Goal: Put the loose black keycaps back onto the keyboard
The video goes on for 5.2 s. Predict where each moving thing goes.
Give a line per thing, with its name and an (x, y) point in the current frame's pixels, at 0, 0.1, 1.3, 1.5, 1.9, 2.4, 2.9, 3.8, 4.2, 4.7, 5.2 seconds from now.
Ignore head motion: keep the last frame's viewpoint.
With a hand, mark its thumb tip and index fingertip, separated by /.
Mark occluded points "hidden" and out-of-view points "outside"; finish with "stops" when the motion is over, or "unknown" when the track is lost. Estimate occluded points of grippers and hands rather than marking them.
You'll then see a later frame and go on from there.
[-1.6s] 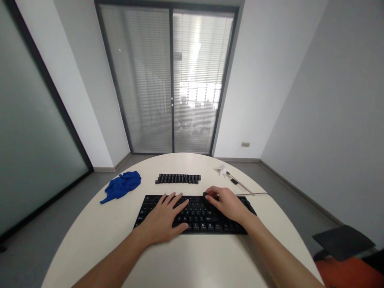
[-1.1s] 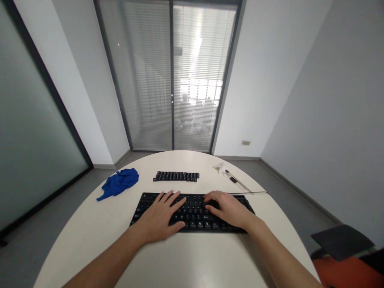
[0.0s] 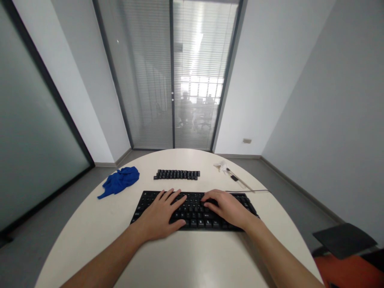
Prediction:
black keycap: (196, 178) (196, 178) (196, 178) (196, 178) (196, 178) (196, 178) (196, 178) (209, 185) (201, 196) (199, 201) (198, 201)
right hand: (206, 204)/(202, 202) (207, 203)/(203, 202) (209, 209)/(204, 206) (208, 213)/(204, 207) (206, 211)/(207, 212) (200, 193)/(203, 196) (200, 181)/(197, 177) (211, 186)/(208, 185) (204, 196)/(200, 195) (202, 201)/(196, 200) (201, 203)/(196, 201)

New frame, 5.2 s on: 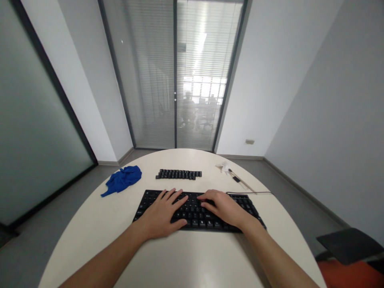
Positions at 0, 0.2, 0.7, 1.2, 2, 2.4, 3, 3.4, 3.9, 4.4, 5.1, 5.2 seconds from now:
black keycap: (194, 178) (194, 178) (194, 178) (194, 178) (194, 178) (194, 178) (194, 178) (198, 184) (198, 198) (195, 201) stops
right hand: (202, 204)/(197, 201) (202, 204)/(199, 203) (201, 197)/(202, 191) (200, 199)/(201, 192) (199, 201)/(200, 193) (200, 196)/(200, 193) (197, 184)/(195, 176) (201, 186)/(199, 185) (200, 200)/(196, 199) (196, 202)/(194, 201) stops

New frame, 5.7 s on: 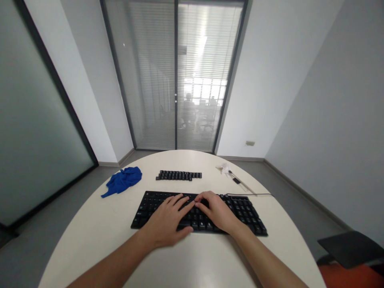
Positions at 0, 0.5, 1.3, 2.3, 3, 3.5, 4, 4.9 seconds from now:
black keycap: (190, 179) (190, 179) (190, 179) (190, 179) (192, 180) (192, 199) (193, 202) (192, 203)
left hand: (189, 229)/(196, 205) (188, 230)/(196, 203) (188, 234)/(196, 205) (188, 182)/(190, 179) (193, 182)/(194, 183) (190, 201)/(191, 199) (191, 204)/(193, 201) (188, 204)/(192, 204)
right hand: (197, 203)/(196, 202) (200, 209)/(197, 203) (200, 233)/(195, 207) (199, 234)/(199, 210) (199, 236)/(199, 210) (200, 235)/(199, 209) stops

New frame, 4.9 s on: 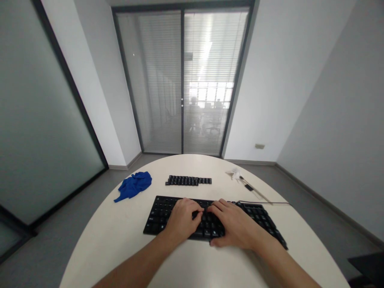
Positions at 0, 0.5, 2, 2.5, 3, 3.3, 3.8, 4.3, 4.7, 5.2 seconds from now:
black keyboard: (211, 221) (207, 213) (210, 213) stops
black keycap: (203, 211) (202, 205) (200, 204) (201, 204) (201, 205) (201, 206) hidden hidden hidden hidden
black keycap: (197, 184) (197, 184) (197, 184) (197, 184) (197, 184) (197, 184) (197, 184) (198, 184) (199, 185) (195, 198)
left hand: (200, 213)/(204, 212) (198, 209)/(203, 206) (196, 207)/(201, 206) (198, 210)/(203, 207) (196, 212)/(201, 207) (197, 213)/(202, 206) (194, 195)/(196, 192) (197, 185)/(198, 184) (198, 186)/(200, 187) (192, 201)/(195, 198)
right hand: (214, 246)/(209, 216) (206, 231)/(205, 207) (206, 231)/(200, 206) (205, 230)/(200, 206) (205, 229)/(201, 207) (206, 231)/(202, 208) stops

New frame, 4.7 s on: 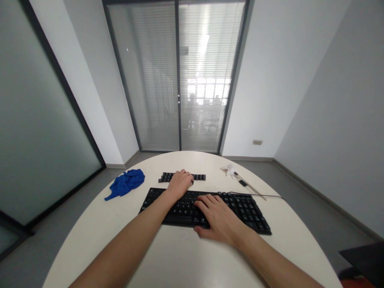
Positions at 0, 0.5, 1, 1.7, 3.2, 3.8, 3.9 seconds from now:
black keycap: (192, 182) (186, 195) (187, 199) stops
left hand: (191, 183)/(193, 183) (183, 198)/(187, 195) (184, 200)/(188, 197) (186, 201)/(191, 199) (182, 206)/(190, 203) (183, 209)/(189, 201) (183, 209)/(189, 199)
right hand: (197, 228)/(194, 206) (197, 228)/(194, 206) (198, 229)/(194, 206) (198, 228)/(193, 206) (197, 227)/(188, 202) stops

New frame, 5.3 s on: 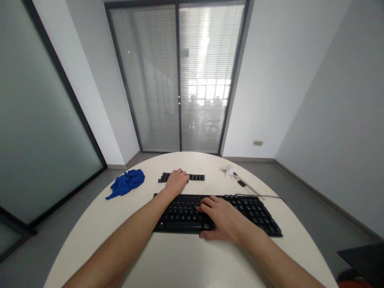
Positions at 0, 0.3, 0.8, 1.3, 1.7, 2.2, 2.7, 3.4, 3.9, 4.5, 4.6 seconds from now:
black keycap: (187, 182) (191, 186) (188, 200) (190, 204) (191, 204) (191, 205) stops
left hand: (187, 182)/(189, 182) (189, 189)/(192, 187) (187, 203)/(190, 199) (188, 206)/(192, 203) (189, 206)/(193, 204) (189, 207)/(194, 205) (187, 205)/(190, 206) (186, 233)/(191, 206) stops
right hand: (202, 237)/(198, 212) (201, 236)/(199, 213) (196, 227)/(199, 213) (196, 217)/(197, 211) (196, 217)/(196, 209) (196, 218)/(195, 210) (195, 218)/(191, 209) (193, 235)/(190, 210) stops

